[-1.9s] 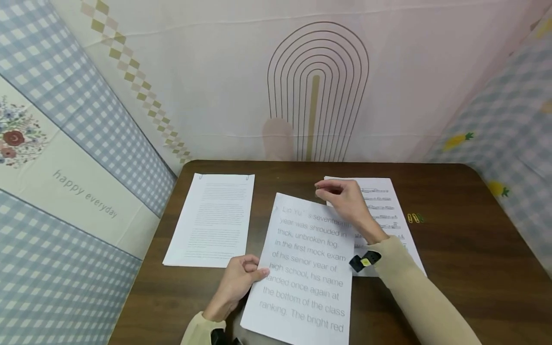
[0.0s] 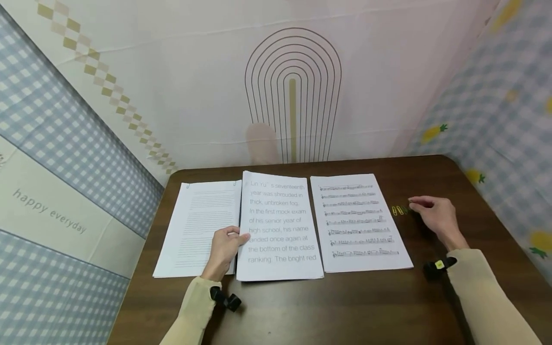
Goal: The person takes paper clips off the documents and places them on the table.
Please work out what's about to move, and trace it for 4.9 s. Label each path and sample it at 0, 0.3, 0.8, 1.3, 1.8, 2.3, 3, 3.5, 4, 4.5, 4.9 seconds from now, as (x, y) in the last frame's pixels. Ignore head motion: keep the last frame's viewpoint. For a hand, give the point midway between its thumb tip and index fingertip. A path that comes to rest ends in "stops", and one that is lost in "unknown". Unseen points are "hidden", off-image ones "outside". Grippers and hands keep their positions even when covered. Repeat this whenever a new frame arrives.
large-print text document: (279, 224) (279, 222) (279, 220) (281, 221) (283, 222) (280, 221) (267, 225) stops
left hand: (249, 234) (250, 234) (250, 232) (250, 231) (250, 229) (244, 228) (191, 230) (177, 233) (179, 238) stops
right hand: (412, 201) (412, 204) (412, 205) (412, 206) (413, 204) (407, 204) (356, 209) (290, 230) (253, 244) stops

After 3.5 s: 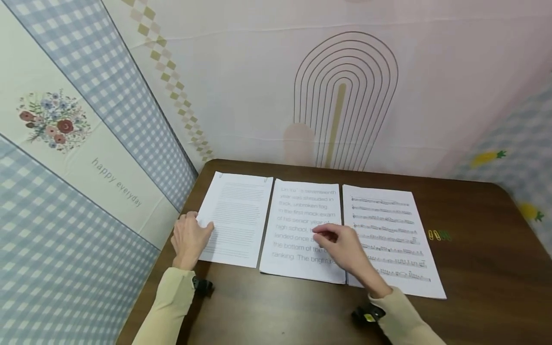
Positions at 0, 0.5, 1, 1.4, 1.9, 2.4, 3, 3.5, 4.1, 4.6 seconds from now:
small-print text document: (234, 218) (234, 218) (233, 216) (231, 217) (227, 218) (221, 213) (225, 198) (264, 216) (286, 236) (296, 248)
green paper clip: (266, 179) (266, 179) (266, 179) (263, 178) (260, 181) (253, 175) (259, 145) (310, 165) (339, 189) (351, 200)
green paper clip: (220, 175) (220, 175) (220, 175) (217, 175) (215, 172) (205, 161) (196, 139) (244, 151) (274, 166) (282, 174)
left hand: (206, 218) (207, 224) (208, 223) (207, 224) (197, 222) (192, 219) (195, 211) (230, 224) (252, 240) (260, 249)
right hand: (316, 234) (277, 242) (278, 242) (280, 243) (284, 244) (290, 245) (304, 240) (332, 211) (355, 188) (350, 196)

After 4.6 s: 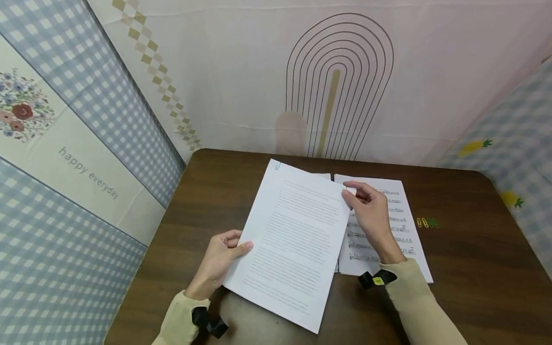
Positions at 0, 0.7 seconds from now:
small-print text document: (293, 241) (300, 254)
green paper clip: (277, 166) (280, 179)
left hand: (255, 241) (263, 254)

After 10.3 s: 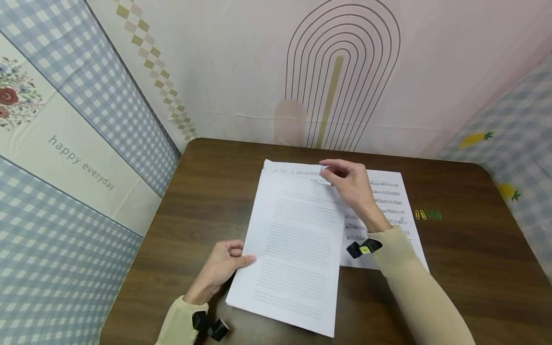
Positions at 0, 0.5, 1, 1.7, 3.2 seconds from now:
small-print text document: (291, 250) (269, 230) (246, 214) (222, 206) (213, 202)
green paper clip: (321, 169) (371, 180) (409, 188) (443, 204) (444, 215)
left hand: (257, 257) (237, 241) (217, 230) (194, 220) (185, 212)
right hand: (322, 168) (373, 179) (412, 186) (445, 200) (449, 211)

